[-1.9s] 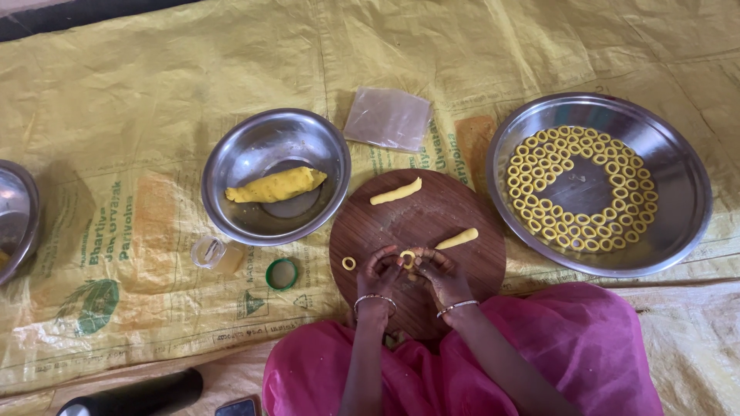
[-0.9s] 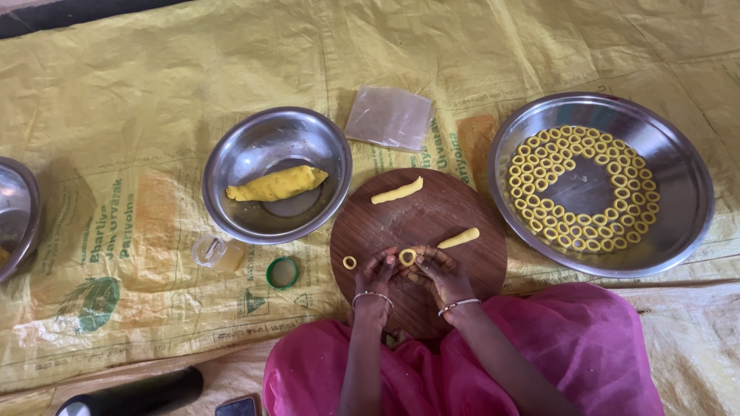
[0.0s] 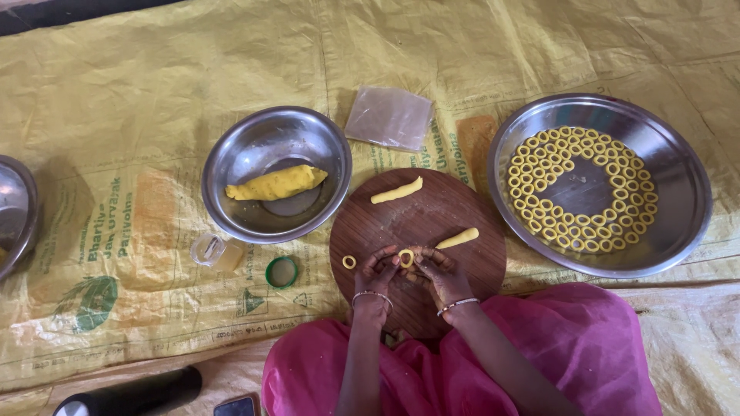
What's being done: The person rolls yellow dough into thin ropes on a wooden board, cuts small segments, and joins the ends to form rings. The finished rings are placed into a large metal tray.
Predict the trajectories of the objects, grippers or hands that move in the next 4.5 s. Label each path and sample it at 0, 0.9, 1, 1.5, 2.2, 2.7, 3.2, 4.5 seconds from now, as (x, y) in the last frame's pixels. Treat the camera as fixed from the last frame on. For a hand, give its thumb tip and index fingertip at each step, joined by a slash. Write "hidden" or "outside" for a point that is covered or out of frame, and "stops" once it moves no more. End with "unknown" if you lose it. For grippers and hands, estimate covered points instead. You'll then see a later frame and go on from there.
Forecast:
small yellow dough ring: (406, 258) (386, 242) (368, 246) (345, 249) stops
tapered yellow dough rope: (458, 239) (458, 239) (458, 239) (458, 239) (464, 242) (420, 254) (425, 251) (427, 249)
left hand: (397, 257)/(396, 247) (323, 256)/(337, 249) (307, 263)/(324, 253) (304, 264)/(323, 255) (312, 264)/(331, 256) (327, 263)/(345, 258) (332, 259)/(350, 255) (333, 260)/(353, 257)
right hand: (421, 260)/(415, 252) (393, 245)/(391, 236) (376, 245)/(375, 237) (355, 245)/(351, 239) (423, 252)/(411, 235) (429, 265)/(419, 250) (401, 282)/(403, 249) (402, 285)/(407, 248)

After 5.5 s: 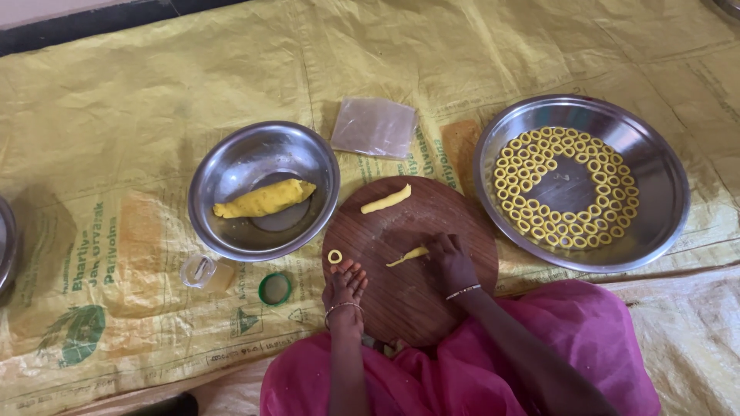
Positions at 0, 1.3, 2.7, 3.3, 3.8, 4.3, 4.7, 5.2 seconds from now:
tapered yellow dough rope: (416, 252) (419, 292) (432, 247) (432, 255) (432, 261) (438, 243) (439, 245) (436, 258)
right hand: (427, 262)/(422, 241) (403, 330)/(403, 289) (432, 278)/(420, 251) (399, 235)/(410, 203) (436, 276)/(437, 254) (402, 267)/(405, 234) (404, 273)/(405, 239) (409, 296)/(409, 259)

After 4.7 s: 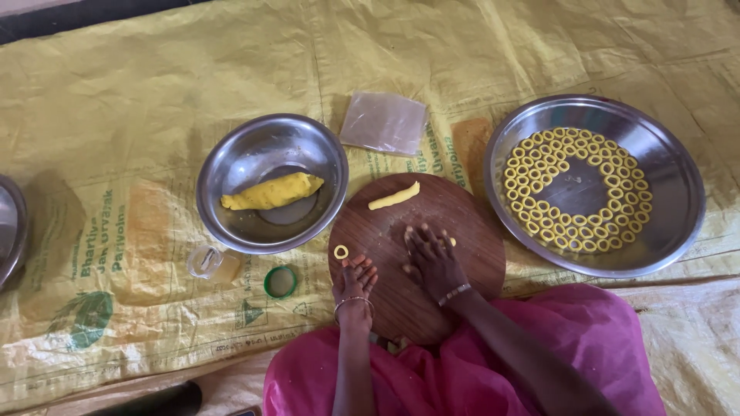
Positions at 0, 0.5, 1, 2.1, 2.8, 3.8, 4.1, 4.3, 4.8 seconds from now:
tapered yellow dough rope: (442, 243) (438, 255) (436, 259) (438, 257) (439, 262) (440, 246) (437, 240) (442, 253) (439, 250)
right hand: (405, 269)/(408, 235) (409, 292)/(411, 255) (408, 302)/(409, 265) (410, 295)/(413, 257) (412, 300)/(418, 261) (416, 274)/(419, 241) (413, 264)/(416, 233) (422, 288)/(424, 253) (417, 284)/(423, 246)

